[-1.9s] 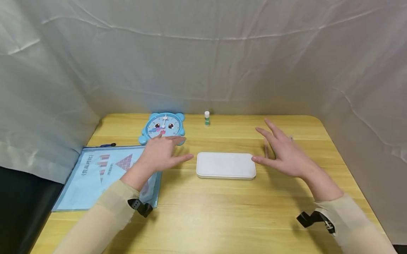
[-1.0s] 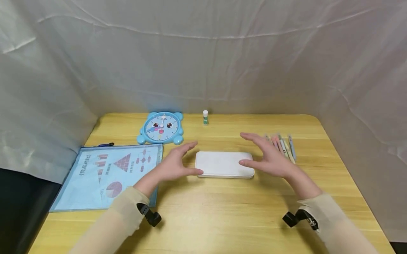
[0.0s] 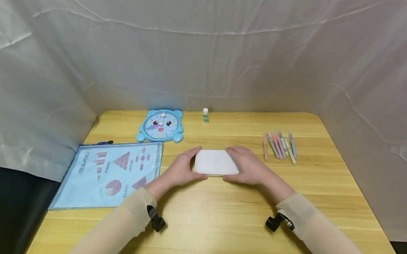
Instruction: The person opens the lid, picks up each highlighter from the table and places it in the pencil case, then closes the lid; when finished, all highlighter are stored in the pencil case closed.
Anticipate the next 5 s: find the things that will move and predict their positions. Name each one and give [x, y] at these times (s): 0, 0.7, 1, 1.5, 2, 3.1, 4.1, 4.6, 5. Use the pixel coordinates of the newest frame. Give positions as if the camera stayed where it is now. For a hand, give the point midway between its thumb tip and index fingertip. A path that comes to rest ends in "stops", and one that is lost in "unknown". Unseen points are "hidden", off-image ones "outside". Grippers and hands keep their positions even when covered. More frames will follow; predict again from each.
right hand: [226, 163] [224, 164] [225, 164] [224, 162] [227, 159] [245, 148] [248, 136] [247, 132] [246, 131]

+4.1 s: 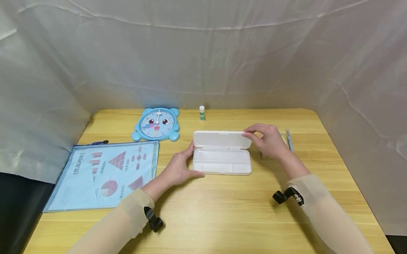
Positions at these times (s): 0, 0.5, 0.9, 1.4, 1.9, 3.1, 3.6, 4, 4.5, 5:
right hand: [245, 134] [244, 130] [243, 129] [243, 129] [243, 130] [243, 129] [250, 128] [261, 130] [267, 144] [262, 150]

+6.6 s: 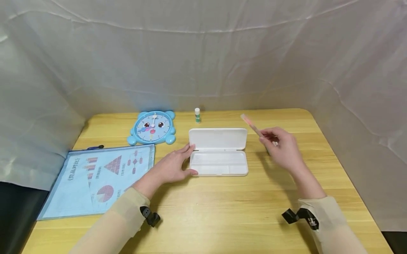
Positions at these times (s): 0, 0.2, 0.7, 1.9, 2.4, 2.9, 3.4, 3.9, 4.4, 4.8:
orange highlighter: [252, 126] [242, 128] [224, 143] [209, 160] stops
right hand: [261, 136] [253, 137] [233, 146] [221, 160] [220, 160] [224, 158] [233, 152] [251, 142] [264, 139] [269, 146]

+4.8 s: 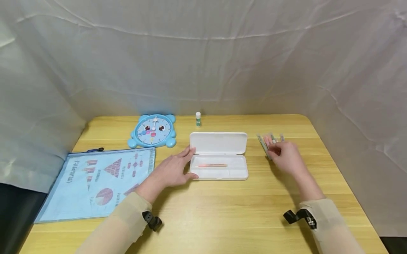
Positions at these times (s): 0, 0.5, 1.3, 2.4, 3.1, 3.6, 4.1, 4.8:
green highlighter: [263, 146] [263, 146] [261, 141] [248, 131] [224, 143] [212, 156] [211, 162] [211, 163]
right hand: [269, 150] [265, 153] [269, 146] [256, 139] [232, 147] [223, 158] [220, 161] [221, 160]

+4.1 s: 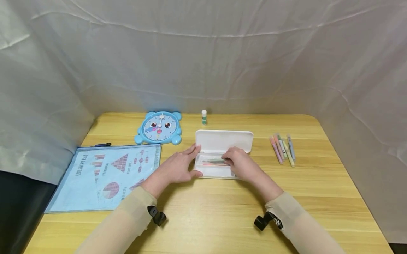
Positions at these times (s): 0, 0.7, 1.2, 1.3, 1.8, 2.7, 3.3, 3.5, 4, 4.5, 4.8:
purple-pink highlighter: [276, 150] [276, 150] [276, 150] [276, 150] [276, 150] [275, 148] [272, 150] [268, 150] [272, 142] [265, 133] [250, 133]
right hand: [224, 160] [226, 159] [236, 150] [239, 148] [261, 142] [278, 152] [276, 157] [276, 156] [278, 148] [274, 140] [261, 140]

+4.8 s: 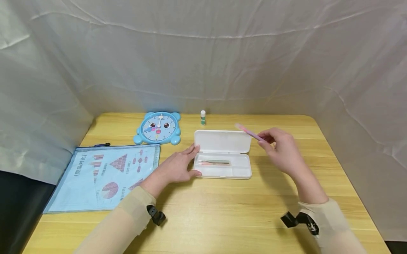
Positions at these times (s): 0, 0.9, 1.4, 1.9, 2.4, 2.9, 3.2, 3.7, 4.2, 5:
purple-pink highlighter: [249, 133] [219, 149] [214, 155] stops
right hand: [259, 140] [229, 151] [223, 157] [221, 159] [221, 159] [224, 157] [230, 153] [251, 145] [277, 139] [283, 156]

